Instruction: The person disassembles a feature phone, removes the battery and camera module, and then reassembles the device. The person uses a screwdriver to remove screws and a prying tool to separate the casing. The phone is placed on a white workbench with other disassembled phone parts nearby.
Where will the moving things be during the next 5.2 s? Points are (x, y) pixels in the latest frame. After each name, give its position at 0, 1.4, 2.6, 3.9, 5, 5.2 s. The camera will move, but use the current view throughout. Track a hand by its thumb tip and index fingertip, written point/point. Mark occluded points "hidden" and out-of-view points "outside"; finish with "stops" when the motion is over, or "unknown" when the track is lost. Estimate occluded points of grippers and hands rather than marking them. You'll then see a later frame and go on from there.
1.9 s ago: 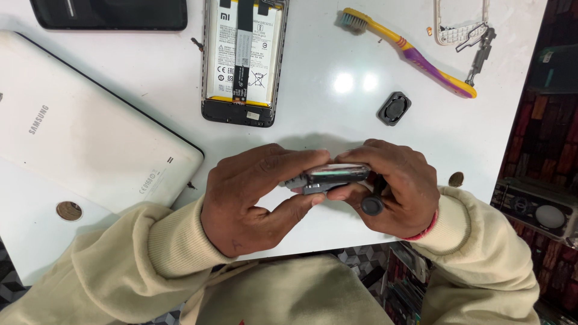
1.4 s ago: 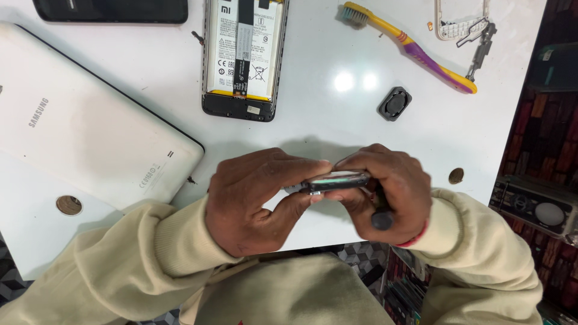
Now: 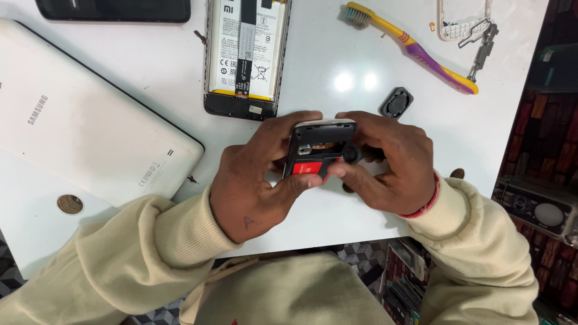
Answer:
small feature phone: (318, 152) (312, 152) (313, 146) (306, 157) (310, 161) (308, 163)
green and black screwdriver: (354, 154) (351, 145) (332, 169) (403, 164) (376, 153) (427, 173)
left hand: (321, 178)/(310, 114) (292, 166)/(293, 85) (313, 169)/(308, 107) (296, 162)/(308, 121) (303, 169)/(314, 128) (301, 172)/(312, 136)
right hand: (327, 169)/(344, 113) (332, 152)/(342, 116) (308, 186)/(318, 144) (394, 185)/(445, 165) (374, 157)/(397, 139) (440, 181)/(505, 166)

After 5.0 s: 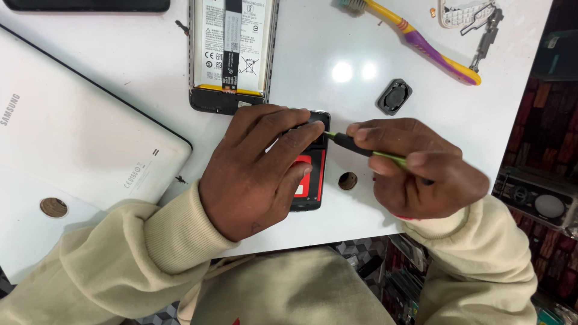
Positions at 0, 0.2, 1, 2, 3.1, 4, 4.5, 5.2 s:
small feature phone: (309, 161) (307, 162) (307, 165) (312, 163) (319, 124) (326, 116) (322, 111) (325, 111)
green and black screwdriver: (379, 154) (435, 178) hidden (425, 148) (438, 197) (362, 228) (308, 223) (310, 224)
red phone battery: (307, 176) (306, 178) (305, 180) (307, 178) (318, 136) (323, 134) (318, 127) (321, 127)
black phone back housing: (312, 155) (310, 156) (309, 158) (313, 157) (321, 113) (328, 109) (324, 102) (327, 102)
left hand: (302, 168)/(314, 125) (300, 171)/(312, 134) (274, 163)/(305, 132) (307, 229)/(354, 148) (329, 203)/(322, 140) (302, 171)/(313, 135) (299, 173)/(309, 121) (298, 169)/(316, 123)
right hand: (377, 157)/(403, 140) (447, 186)/(522, 174) (371, 107)/(391, 71) (418, 152)/(468, 138) (427, 223)/(536, 173) (346, 252)/(383, 269) (307, 227)/(295, 245) (307, 242)/(300, 254)

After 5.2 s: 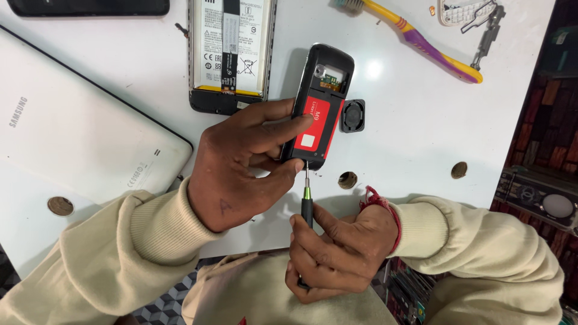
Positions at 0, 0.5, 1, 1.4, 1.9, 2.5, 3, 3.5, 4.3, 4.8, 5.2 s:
small feature phone: (319, 108) (319, 107) (318, 105) (320, 107) (323, 124) (319, 111) (327, 95) (336, 105) (324, 92) (315, 91) (320, 91)
green and black screwdriver: (307, 221) (315, 223) (302, 222) (322, 229) (336, 231) (294, 224) (310, 215) (328, 227) (326, 217) (299, 209) (374, 202)
red phone battery: (315, 125) (315, 124) (315, 121) (314, 126) (314, 144) (312, 128) (324, 113) (331, 119) (320, 111) stops
black phone back housing: (321, 99) (321, 100) (320, 97) (323, 102) (325, 121) (321, 104) (330, 92) (341, 100) (325, 87) (316, 83) (321, 84)
left hand: (294, 166)/(310, 120) (293, 165)/(305, 105) (293, 164)/(303, 101) (292, 155)/(294, 88) (300, 154)/(290, 140) (303, 152)/(302, 114) (296, 154)/(297, 135) (295, 152)/(286, 146) (300, 154)/(278, 154) (297, 152)/(281, 164) (295, 155)/(272, 159)
right hand: (304, 239)/(297, 251) (321, 238)/(305, 265) (302, 237)/(293, 249) (313, 241)/(315, 291) (324, 258)/(339, 280) (292, 222)/(283, 254) (300, 229)/(298, 258) (318, 227)/(315, 261) (316, 228)/(328, 268) (291, 225)/(285, 238) (364, 233)/(395, 245)

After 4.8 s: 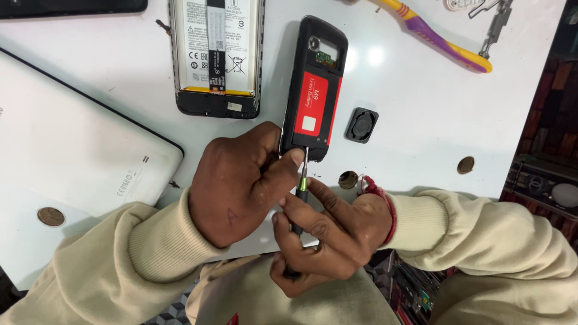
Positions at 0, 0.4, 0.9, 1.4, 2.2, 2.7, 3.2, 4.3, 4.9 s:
small feature phone: (314, 89) (320, 89) (310, 83) (306, 82) (305, 81) (306, 81) (311, 91) (326, 144) (329, 143)
green and black screwdriver: (299, 215) (377, 211) (314, 222) (299, 211) (316, 222) (346, 225) (393, 195) hidden hidden
red phone battery: (313, 106) (317, 107) (311, 102) (308, 100) (308, 100) (310, 101) (316, 111) (332, 160) (332, 166)
black phone back housing: (315, 81) (320, 82) (311, 75) (307, 74) (306, 73) (306, 74) (314, 85) (330, 144) (332, 143)
left hand: (296, 155)/(280, 167) (294, 158)/(270, 163) (291, 157)/(267, 169) (292, 156)/(270, 170) (292, 158)/(267, 168) (295, 156)/(273, 160) (298, 162)/(286, 158) (315, 207)/(287, 181) (314, 197)/(313, 161)
right hand: (291, 232)/(284, 245) (366, 243)/(399, 258) (308, 216)/(309, 218) (291, 222)/(290, 245) (310, 267)/(302, 257) (330, 263)/(337, 253) (347, 178)/(369, 189) (308, 187)/(334, 103) (312, 186)/(338, 102)

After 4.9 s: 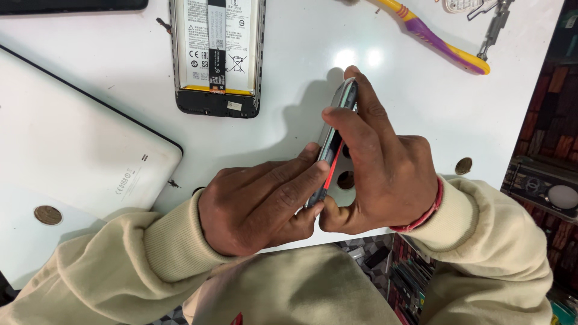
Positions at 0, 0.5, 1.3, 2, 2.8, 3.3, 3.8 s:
small feature phone: (331, 143) (315, 122) (280, 141) (278, 126) (273, 144) (260, 144) (266, 140)
green and black screwdriver: hidden hidden (468, 88) (450, 118) (427, 155) (406, 160) (370, 202)
red phone battery: (333, 165) (366, 124) (384, 78) stops
small black square part: (366, 124) (366, 124) (366, 124) (343, 143) (319, 140) stops
black phone back housing: (334, 143) (317, 122) (280, 141) (278, 124) (273, 144) (260, 144) (266, 142)
left hand: (316, 196)/(315, 160) (274, 167)/(280, 89) (289, 156)/(277, 127) (281, 151)/(267, 85) (268, 161)/(277, 107) (278, 153)/(266, 101) (280, 156)/(279, 101)
right hand: (314, 185)/(341, 102) (418, 124)/(406, 98) (443, 51)/(464, 8) (349, 161)/(324, 152) (502, 215)/(524, 158) (437, 223)/(482, 189) (346, 229)/(359, 182)

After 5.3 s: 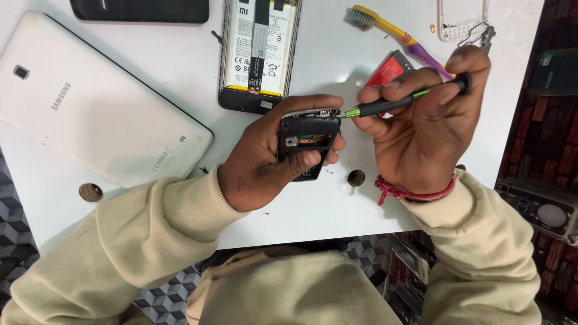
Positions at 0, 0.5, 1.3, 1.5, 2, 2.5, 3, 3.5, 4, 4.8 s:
small feature phone: (306, 143) (310, 144) (314, 162) (318, 168) (330, 167) (334, 177) (333, 182) (309, 162) (306, 160) (293, 158)
green and black screwdriver: (406, 99) (408, 101) (426, 123) (428, 119) (447, 144) (428, 191) (403, 125) (408, 122) (397, 132) (408, 70)
black phone back housing: (306, 146) (310, 147) (316, 166) (321, 172) (331, 174) (334, 184) (335, 189) (350, 227) hidden hidden
left hand: (318, 157)/(335, 103) (316, 166)/(342, 109) (331, 195)/(344, 140) (302, 187)/(343, 150) (312, 176)/(347, 155) (318, 188)/(342, 172) (317, 175)/(351, 182) (293, 136)/(337, 156) (287, 139)/(333, 126) (292, 134)/(299, 86)
right hand: (451, 90)/(444, 66) (453, 93)/(449, 68) (471, 129)/(485, 87) (485, 127)/(490, 86) (494, 158)/(506, 122) (474, 229)/(428, 159) (461, 113)/(445, 85) (457, 125)/(460, 95) (440, 136)/(444, 107) (442, 47)/(449, 35)

